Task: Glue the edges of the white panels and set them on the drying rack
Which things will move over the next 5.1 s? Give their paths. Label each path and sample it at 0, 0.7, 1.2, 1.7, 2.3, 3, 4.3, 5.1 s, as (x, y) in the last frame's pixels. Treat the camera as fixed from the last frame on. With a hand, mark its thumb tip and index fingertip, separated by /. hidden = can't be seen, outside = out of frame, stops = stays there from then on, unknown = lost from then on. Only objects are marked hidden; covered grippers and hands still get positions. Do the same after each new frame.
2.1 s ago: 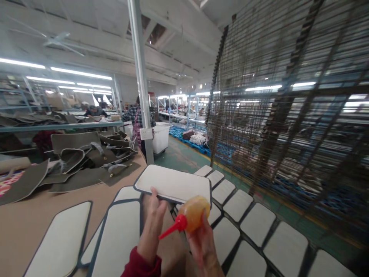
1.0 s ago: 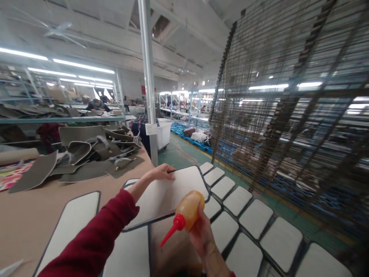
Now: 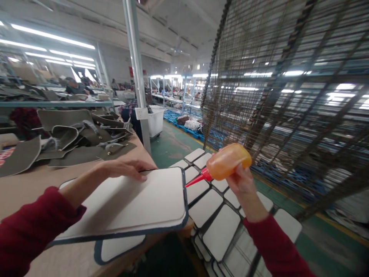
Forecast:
amber glue bottle with red nozzle: (227, 162) (232, 174) (230, 178) (230, 179) (231, 179) (235, 169) (225, 173) (219, 177)
white panel with dark border: (133, 201) (133, 209) (129, 208) (124, 211) (134, 218) (141, 214) (146, 212) (146, 216)
left hand: (141, 182)/(155, 172) (144, 180)/(158, 169) (142, 185)/(156, 180) (140, 183)/(155, 176) (144, 185)/(157, 175) (145, 191)/(157, 178) (146, 190)/(156, 177) (147, 186)/(154, 175)
right hand: (238, 164)/(232, 150) (246, 177)/(234, 156) (242, 182)/(235, 158) (241, 184)/(238, 162) (240, 184)/(243, 165) (244, 172)/(244, 158) (233, 174)/(233, 164) (226, 179)/(225, 166)

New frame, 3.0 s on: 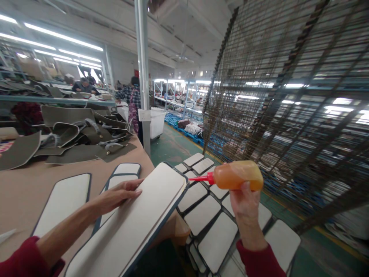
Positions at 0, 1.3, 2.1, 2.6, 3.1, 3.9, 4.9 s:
amber glue bottle with red nozzle: (236, 176) (226, 179) (219, 183) (216, 185) (212, 186) (210, 189) (208, 197)
white panel with dark border: (138, 217) (144, 216) (144, 219) (143, 221) (142, 220) (144, 216) (147, 205)
left hand: (144, 193)/(156, 181) (146, 193)/(155, 180) (147, 188)/(154, 177) (146, 187)/(152, 177) (146, 183)/(151, 175) (146, 177)/(152, 170) (148, 172)/(152, 166)
right hand: (245, 180)/(245, 166) (234, 181)/(234, 171) (226, 186)/(226, 173) (223, 187)/(221, 173) (219, 189)/(217, 173) (218, 193)/(216, 175) (216, 199)/(213, 181)

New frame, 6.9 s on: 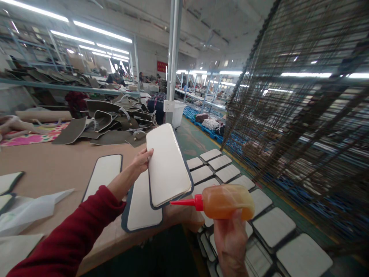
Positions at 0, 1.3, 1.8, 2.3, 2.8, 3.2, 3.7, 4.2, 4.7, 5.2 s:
amber glue bottle with red nozzle: (225, 202) (233, 148) (227, 157) (225, 155) (214, 170) (211, 179) (209, 180) (205, 187) (205, 194) (215, 194)
white panel with dark border: (168, 165) (159, 177) (157, 179) (156, 181) (156, 184) (154, 182) (153, 181) (151, 177) (151, 174) (155, 169)
left hand: (156, 151)/(156, 145) (159, 156)/(161, 146) (159, 155)/(162, 145) (159, 155)/(162, 146) (158, 155)/(162, 148) (155, 155)/(160, 149) (153, 154)/(157, 148) (151, 154)/(154, 147) (149, 154)/(152, 147) (145, 151)/(145, 144)
right hand: (239, 204)/(234, 190) (241, 149)/(244, 143) (234, 159)/(237, 149) (232, 156)/(237, 147) (222, 172)/(226, 156) (218, 183)/(222, 164) (215, 183)/(219, 165) (211, 191)/(215, 171) (213, 196)/(215, 176) (227, 195)/(221, 184)

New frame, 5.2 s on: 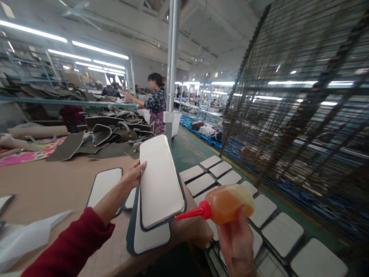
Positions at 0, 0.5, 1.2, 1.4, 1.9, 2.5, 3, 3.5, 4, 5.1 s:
amber glue bottle with red nozzle: (227, 204) (243, 163) (223, 186) (247, 159) (226, 182) (228, 186) (224, 193) (240, 162) (226, 193) (241, 166)
white panel with dark border: (160, 181) (163, 193) (163, 191) (164, 191) (163, 190) (161, 201) (161, 198) (162, 199) (160, 196) (163, 198)
left hand: (150, 163)/(149, 156) (166, 168)/(165, 157) (165, 168)/(164, 158) (165, 169)/(164, 159) (165, 169)/(163, 159) (165, 169)/(164, 159) (165, 168)/(165, 159) (166, 171)/(165, 161) (164, 169)/(161, 160) (167, 173)/(166, 164)
right hand: (240, 204)/(231, 193) (251, 165)/(255, 156) (234, 185)/(234, 169) (255, 162)/(260, 154) (238, 184)/(238, 169) (233, 193)/(237, 176) (233, 197)/(234, 178) (246, 163)/(254, 156) (237, 194)/(237, 180) (249, 166)/(251, 162)

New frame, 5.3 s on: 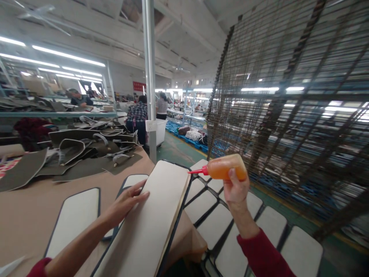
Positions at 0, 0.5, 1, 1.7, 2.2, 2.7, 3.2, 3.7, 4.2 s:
amber glue bottle with red nozzle: (225, 168) (220, 179) (229, 163) (234, 173) (218, 189) (197, 174) (203, 173) (208, 172) (234, 179)
white panel with dark border: (150, 218) (150, 214) (145, 222) (145, 222) (161, 212) (168, 208) (170, 209) (176, 211) (196, 215)
left hand: (151, 192)/(151, 180) (151, 188)/(151, 178) (148, 193)/(151, 181) (147, 194)/(151, 182) (150, 191)/(149, 191) (156, 187)/(158, 186) (161, 185)/(160, 184) (171, 185)/(172, 184) (194, 187)/(193, 186)
right hand: (231, 167)/(235, 162) (228, 180)/(227, 172) (239, 167)/(236, 150) (246, 175)/(240, 154) (225, 188)/(223, 181) (201, 174)/(205, 166) unknown

